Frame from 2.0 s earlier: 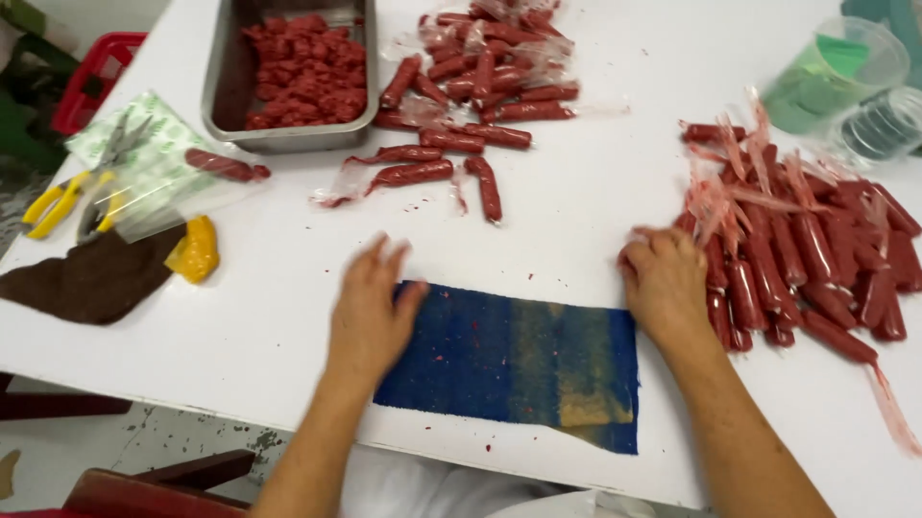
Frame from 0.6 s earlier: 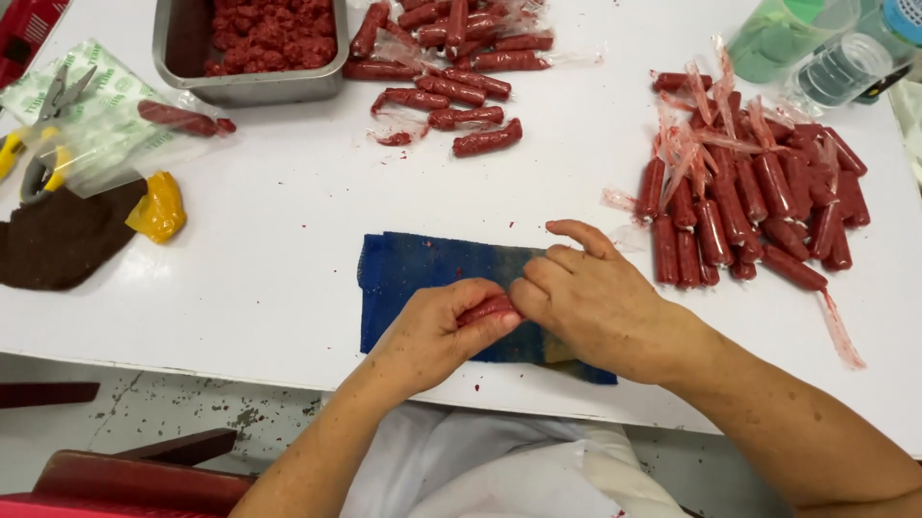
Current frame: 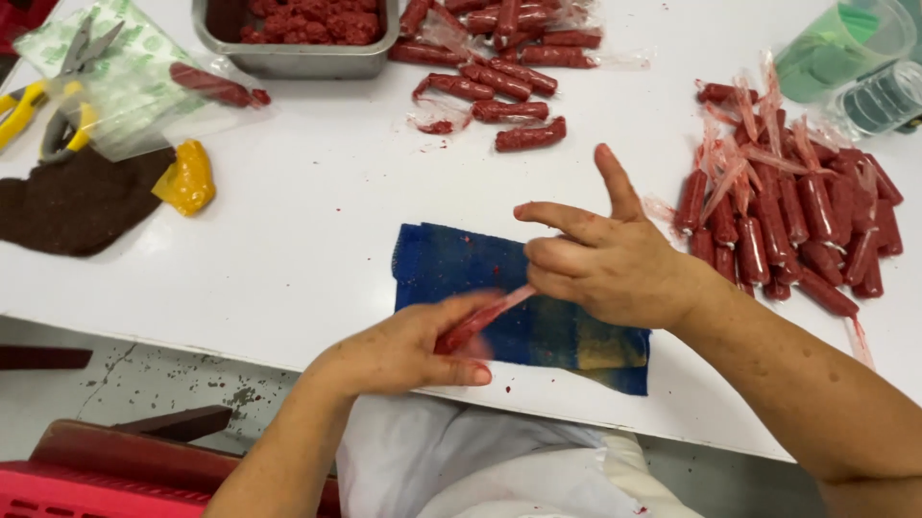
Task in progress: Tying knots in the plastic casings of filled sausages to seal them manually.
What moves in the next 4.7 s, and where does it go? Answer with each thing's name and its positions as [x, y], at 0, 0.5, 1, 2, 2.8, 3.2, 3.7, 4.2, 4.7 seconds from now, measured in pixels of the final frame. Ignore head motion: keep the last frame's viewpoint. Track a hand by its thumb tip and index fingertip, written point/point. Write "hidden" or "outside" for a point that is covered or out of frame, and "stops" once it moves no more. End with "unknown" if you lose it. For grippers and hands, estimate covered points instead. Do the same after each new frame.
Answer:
red sausage in plastic casing: [461, 331] [348, 318] [392, 193] [529, 279] [563, 291] [629, 275] [718, 205] stops
red sausage in plastic casing: [530, 137] [530, 137] [530, 137] [530, 137] [530, 137] [554, 135] [591, 225] [528, 288] [463, 303]
left hand: [492, 364]/[505, 314] [382, 291]/[404, 290] [370, 192]/[389, 209] [555, 321]/[562, 335] [562, 283]/[558, 281] [564, 147]/[567, 136] [598, 231]/[586, 242] [558, 302]/[526, 315] [523, 350]/[506, 294]
right hand: [530, 275]/[542, 283] outside [428, 211]/[438, 240] [553, 303]/[552, 304] [542, 294]/[560, 270] [611, 253]/[605, 244] [624, 208]/[569, 214] [584, 291]/[550, 262] [493, 301]/[494, 302]

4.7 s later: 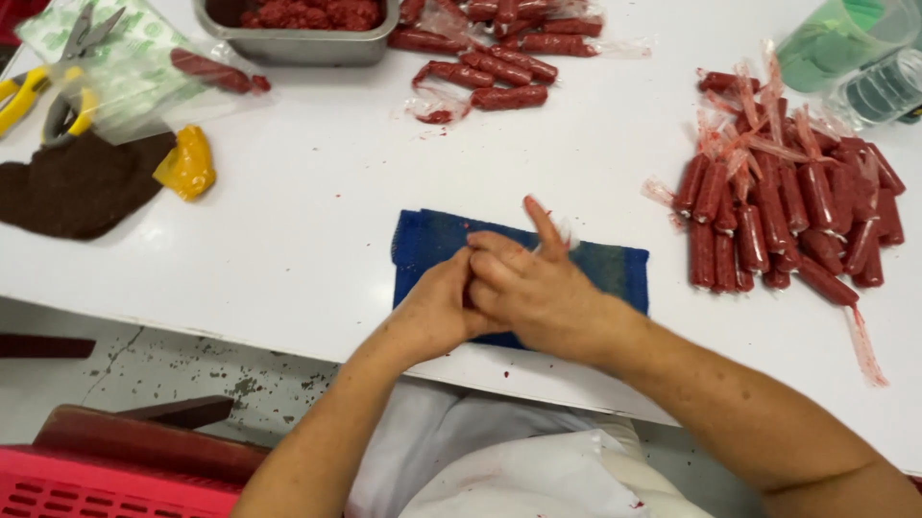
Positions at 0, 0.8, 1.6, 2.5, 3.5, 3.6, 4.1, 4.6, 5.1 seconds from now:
red sausage in plastic casing: [455, 287] [352, 310] hidden hidden hidden hidden [672, 167] [646, 170] [646, 170]
red sausage in plastic casing: [509, 98] [509, 98] [509, 98] [509, 98] [509, 98] [509, 98] [519, 108] [535, 269] [498, 295]
left hand: [515, 333]/[498, 278] [372, 286]/[389, 290] [429, 342]/[457, 335] [554, 309]/[548, 313] [566, 282]/[568, 285] [576, 274]/[575, 287] [512, 125]/[507, 107] [518, 290]/[488, 230] [510, 301]/[494, 308]
right hand: [484, 284]/[486, 285] outside [507, 336]/[496, 341] [570, 315]/[560, 326] [534, 288]/[547, 273] [547, 283]/[557, 297] [657, 197]/[663, 169] [559, 207]/[534, 182] [521, 314]/[496, 265]

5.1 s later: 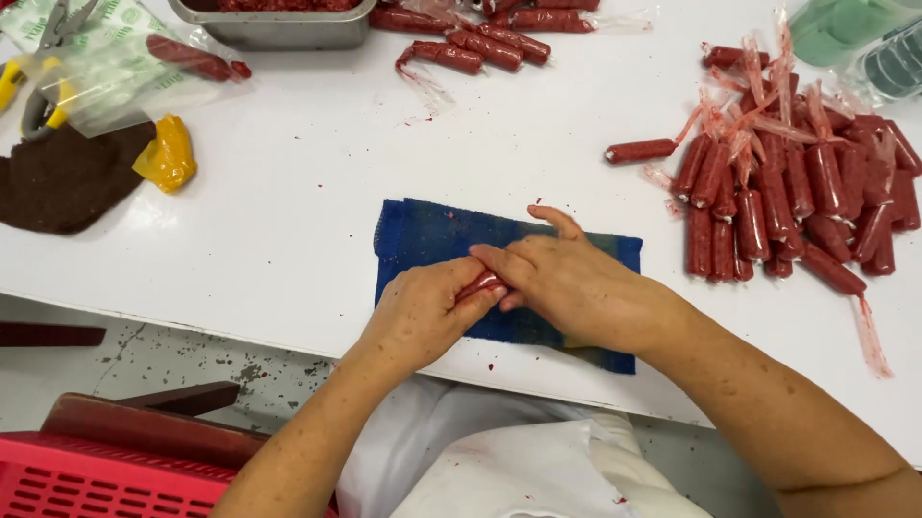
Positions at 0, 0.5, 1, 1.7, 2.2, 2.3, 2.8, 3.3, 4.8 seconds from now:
red sausage in plastic casing: [481, 285] [451, 254] [422, 224] [462, 241] [491, 253] [497, 255] [488, 373] [537, 289] [678, 169]
red sausage in plastic casing: [445, 56] [445, 56] [445, 56] [445, 56] [445, 56] [445, 56] [445, 56] [445, 56] [485, 82]
left hand: [494, 291]/[478, 298] [478, 296]/[467, 262] [464, 245]/[448, 178] [287, 137]/[295, 127] [375, 307]/[415, 285] [343, 330]/[407, 280] [496, 328]/[507, 335] [529, 296]/[522, 281] [507, 41]/[509, 44]
right hand: [507, 304]/[480, 253] [464, 263]/[464, 263] [448, 219]/[454, 217] [283, 77]/[273, 93] [480, 260]/[486, 264] [478, 293]/[487, 287] [528, 352]/[524, 347] [543, 317]/[535, 317] [558, 148]/[561, 89]

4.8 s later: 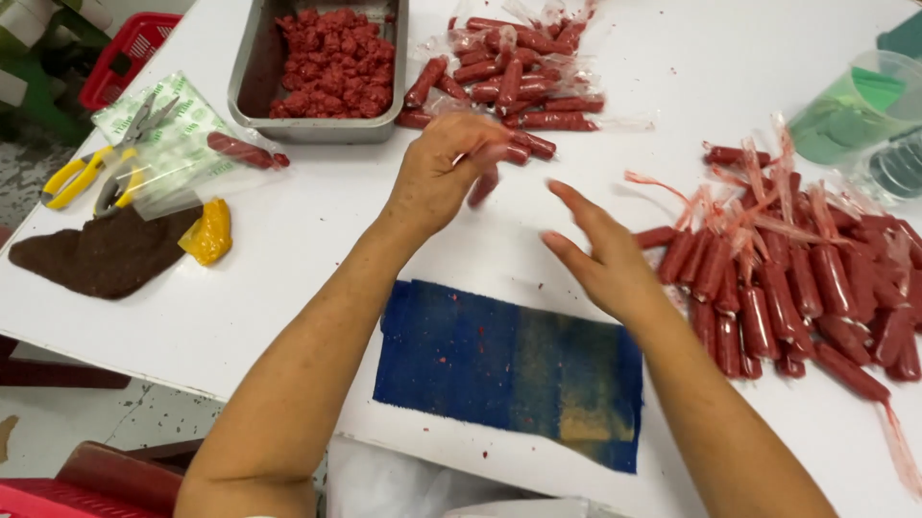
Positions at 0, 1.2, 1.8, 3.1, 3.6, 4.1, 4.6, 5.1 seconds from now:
red sausage in plastic casing: [484, 181] [476, 337] hidden [485, 321] [517, 383] [590, 356] [651, 333] [674, 275]
red sausage in plastic casing: [507, 151] [507, 151] [507, 151] [507, 151] [507, 151] [507, 151] [507, 151] [491, 236]
left hand: [500, 154]/[504, 153] [477, 293]/[454, 238] [484, 412]/[487, 395] [509, 356]/[513, 375] [548, 423]/[519, 374] [532, 362]/[535, 349] [487, 186]/[499, 181] [494, 246]/[477, 230]
right hand: [547, 241]/[553, 188] [496, 293]/[485, 285] [523, 396]/[477, 377] [507, 349]/[504, 348] [525, 392]/[516, 395] [516, 366]/[545, 340] [625, 291]/[630, 273] [560, 285]/[521, 256]

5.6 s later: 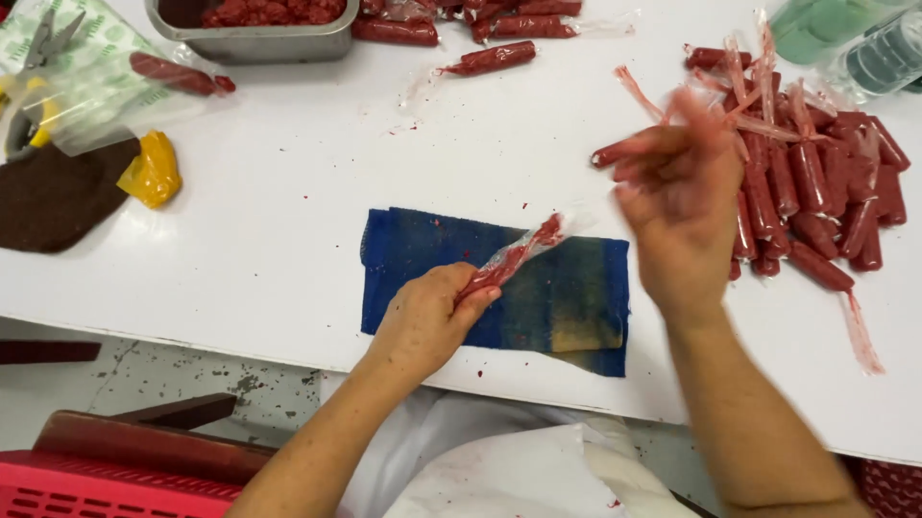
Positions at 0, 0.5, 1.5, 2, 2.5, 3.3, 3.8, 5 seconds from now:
red sausage in plastic casing: [487, 276] [455, 299] [303, 257] [401, 254] [494, 251] [485, 263] hidden [623, 178]
red sausage in plastic casing: [494, 58] [494, 58] [494, 58] [494, 58] [494, 58] [494, 58] [494, 58] [556, 219]
left hand: [496, 289]/[479, 294] [483, 311]/[443, 321] [329, 259]/[357, 249] [266, 88]/[286, 84] [349, 301]/[394, 269] [519, 291]/[516, 296] [525, 306]/[503, 278] [546, 194]/[565, 156]
right hand: [598, 212]/[609, 155] [489, 286]/[482, 288] [348, 15]/[358, 47] [297, 110]/[273, 120] [497, 262]/[483, 275] [514, 273]/[513, 278] [518, 290]/[495, 273] [586, 169]/[521, 172]

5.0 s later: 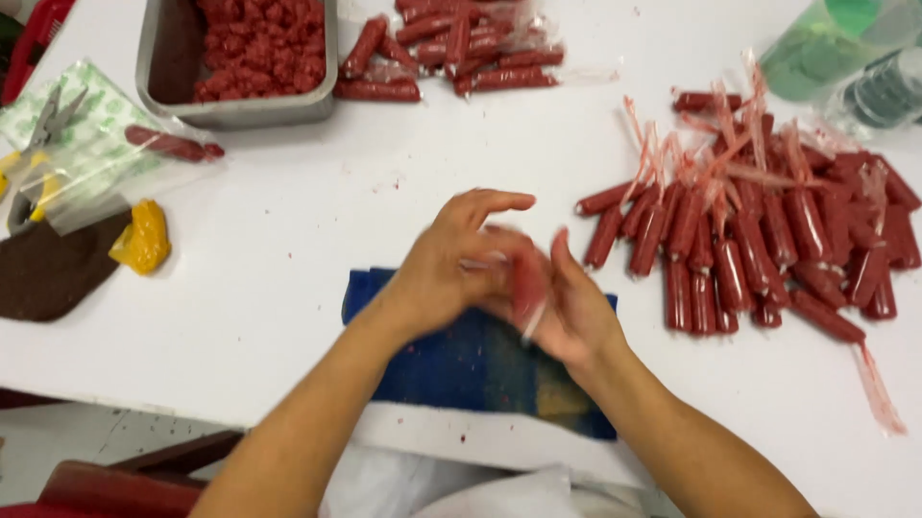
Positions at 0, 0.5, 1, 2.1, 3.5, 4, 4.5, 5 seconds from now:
red sausage in plastic casing: [527, 285] [467, 347] [431, 372] [268, 351] [454, 351] [480, 353] [566, 289] [647, 228]
left hand: [512, 264]/[528, 228] [476, 359]/[480, 352] [457, 376]/[432, 390] [295, 327]/[319, 335] [500, 369]/[512, 398] [508, 381]/[481, 341] [507, 305]/[514, 302] [516, 94]/[516, 59]
right hand: [553, 237]/[491, 236] [557, 305]/[573, 243] [501, 345]/[471, 352] [276, 14]/[235, 20] [499, 342]/[502, 348] [491, 364]/[475, 366] [494, 311]/[505, 299] [641, 231]/[640, 175]

